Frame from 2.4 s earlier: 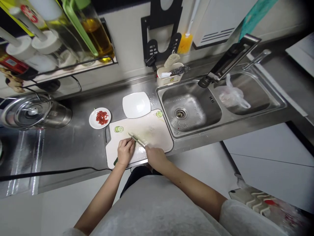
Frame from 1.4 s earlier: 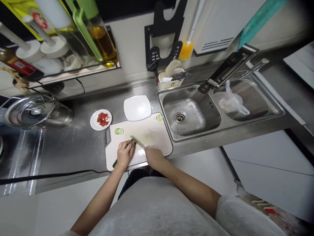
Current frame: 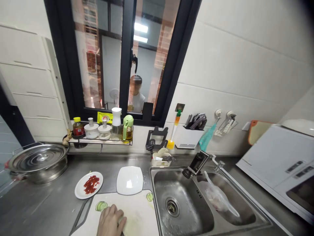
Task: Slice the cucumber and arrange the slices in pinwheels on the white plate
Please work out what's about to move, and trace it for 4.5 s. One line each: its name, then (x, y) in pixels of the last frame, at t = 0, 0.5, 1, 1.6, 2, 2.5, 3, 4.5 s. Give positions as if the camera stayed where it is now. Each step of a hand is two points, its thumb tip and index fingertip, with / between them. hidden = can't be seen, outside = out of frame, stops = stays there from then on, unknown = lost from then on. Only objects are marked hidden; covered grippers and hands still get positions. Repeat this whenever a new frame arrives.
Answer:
kitchen knife: hidden hidden outside (127, 230) (132, 225) (131, 229) (126, 228) outside
round cucumber slice: hidden hidden hidden (113, 215) (107, 203) (105, 203) stops
left hand: (123, 215)/(123, 217) (124, 221)/(122, 232) (125, 217)/(118, 226) (112, 216)/(116, 215) (109, 202)/(109, 202) (104, 199)/(105, 200) (109, 232)/(112, 226) (108, 234)/(112, 229)

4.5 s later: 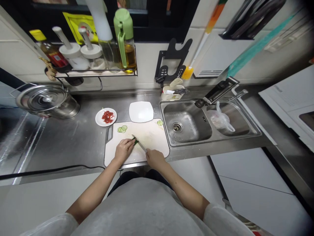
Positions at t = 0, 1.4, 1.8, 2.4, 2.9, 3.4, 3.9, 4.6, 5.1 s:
kitchen knife: (141, 145) (142, 147) (141, 146) (146, 140) (149, 143) (150, 141) (151, 138) (141, 143) (141, 146)
round cucumber slice: hidden hidden hidden (140, 134) (140, 137) (129, 127) stops
left hand: (134, 144)/(136, 141) (134, 143)/(136, 141) (134, 144)/(135, 141) (129, 137)/(130, 133) (138, 134)/(139, 133) (127, 126)/(129, 126) (134, 136)/(136, 135) (134, 143)/(136, 141) (134, 142)/(136, 142)
right hand: (147, 153)/(147, 153) (148, 154)/(146, 154) (147, 153)/(146, 154) (153, 149)/(154, 145) (157, 150)/(156, 141) (158, 149)/(156, 144) (156, 145)/(155, 145) (147, 150)/(148, 151) (147, 152)/(147, 153)

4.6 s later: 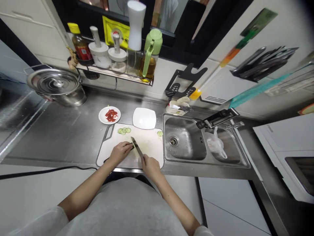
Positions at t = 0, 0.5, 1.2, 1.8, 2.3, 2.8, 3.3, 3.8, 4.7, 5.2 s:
kitchen knife: (138, 149) (138, 152) (138, 153) (138, 152) (137, 152) (139, 150) (146, 154) (152, 153) (152, 153) (142, 152)
round cucumber slice: hidden hidden hidden hidden hidden (135, 145) (138, 143) (132, 135) (130, 131) (129, 130)
left hand: (131, 147)/(134, 145) (131, 147)/(133, 146) (131, 146)/(132, 147) (131, 146)/(132, 147) (131, 146)/(132, 146) (131, 147)/(132, 146) (140, 144)/(140, 141) (131, 134)/(132, 133) (128, 129)/(129, 129) (132, 150)/(133, 146)
right hand: (143, 158)/(143, 159) (142, 160)/(142, 161) (143, 162)/(141, 162) (142, 161)/(141, 161) (141, 161)/(140, 161) (143, 160)/(144, 158) (150, 162)/(151, 155) (157, 163)/(158, 161) (158, 162)/(158, 160) (147, 161)/(146, 162)

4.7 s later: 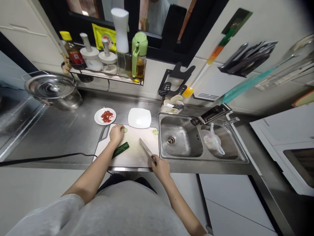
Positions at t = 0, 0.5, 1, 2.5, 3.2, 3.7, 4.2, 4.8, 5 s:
kitchen knife: (147, 150) (136, 150) (133, 149) (132, 148) (132, 147) (131, 147) (134, 146) (138, 151) (141, 152)
left hand: (123, 129)/(124, 128) (126, 148)/(128, 145) (125, 146)/(127, 143) (125, 146)/(127, 144) (125, 146)/(127, 144) (125, 146)/(127, 144) (123, 142)/(124, 141) (132, 141)/(132, 140) (127, 135)/(127, 134)
right hand: (153, 159)/(153, 157) (141, 158)/(141, 160) (137, 157)/(137, 159) (137, 161)/(134, 159) (136, 159)/(134, 157) (135, 159)/(133, 157) (138, 157)/(139, 153) (142, 161)/(144, 152) (144, 162)/(147, 156)

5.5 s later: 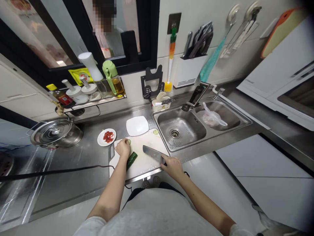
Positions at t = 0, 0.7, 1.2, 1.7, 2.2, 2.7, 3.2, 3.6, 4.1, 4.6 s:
kitchen knife: (155, 154) (156, 152) (153, 151) (153, 150) (154, 150) (153, 149) (154, 149) (153, 150) (150, 149) (148, 159)
long dark green cucumber: (129, 164) (127, 167) (109, 165) (110, 161) stops
round cucumber slice: (129, 142) (131, 143) (131, 143) (131, 143) (131, 143) (131, 143) (131, 144) (132, 145) (137, 154) (136, 155)
left hand: (127, 141)/(128, 140) (135, 163)/(131, 154) (116, 158)/(111, 153) (114, 154)/(109, 151) (116, 152)/(109, 146) (130, 142)/(131, 139) (131, 143)/(132, 142) (131, 144)/(132, 144) (135, 154)/(136, 154) (133, 156)/(134, 154)
right hand: (163, 163)/(163, 158) (164, 159)/(163, 156) (160, 157)/(159, 152) (160, 157)/(159, 153) (161, 157)/(160, 153) (160, 156)/(160, 153) (160, 155)/(159, 154) (160, 155)/(159, 154) (156, 155)/(157, 155) (156, 163)/(158, 164)

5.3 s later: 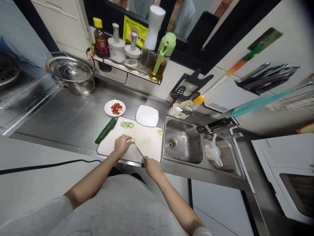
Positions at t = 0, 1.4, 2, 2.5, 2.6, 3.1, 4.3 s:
kitchen knife: (140, 152) (139, 150) (147, 151) (147, 147) (147, 147) (149, 149) (139, 154)
round cucumber slice: (132, 125) (132, 125) (132, 125) (132, 125) (132, 125) (132, 125) (131, 140)
round cucumber slice: (132, 141) (133, 141) (132, 141) (124, 139) (123, 139) (115, 137) hidden
left hand: (131, 141)/(131, 138) (131, 141)/(131, 139) (129, 139)/(130, 139) (118, 134)/(121, 133) (122, 132)/(124, 130) (131, 125)/(132, 124) (128, 138)/(130, 138)
right hand: (146, 161)/(145, 161) (143, 159)/(143, 157) (151, 159)/(150, 161) (150, 155)/(150, 157) (150, 155)/(150, 158) (152, 156)/(151, 159) (145, 162)/(145, 163)

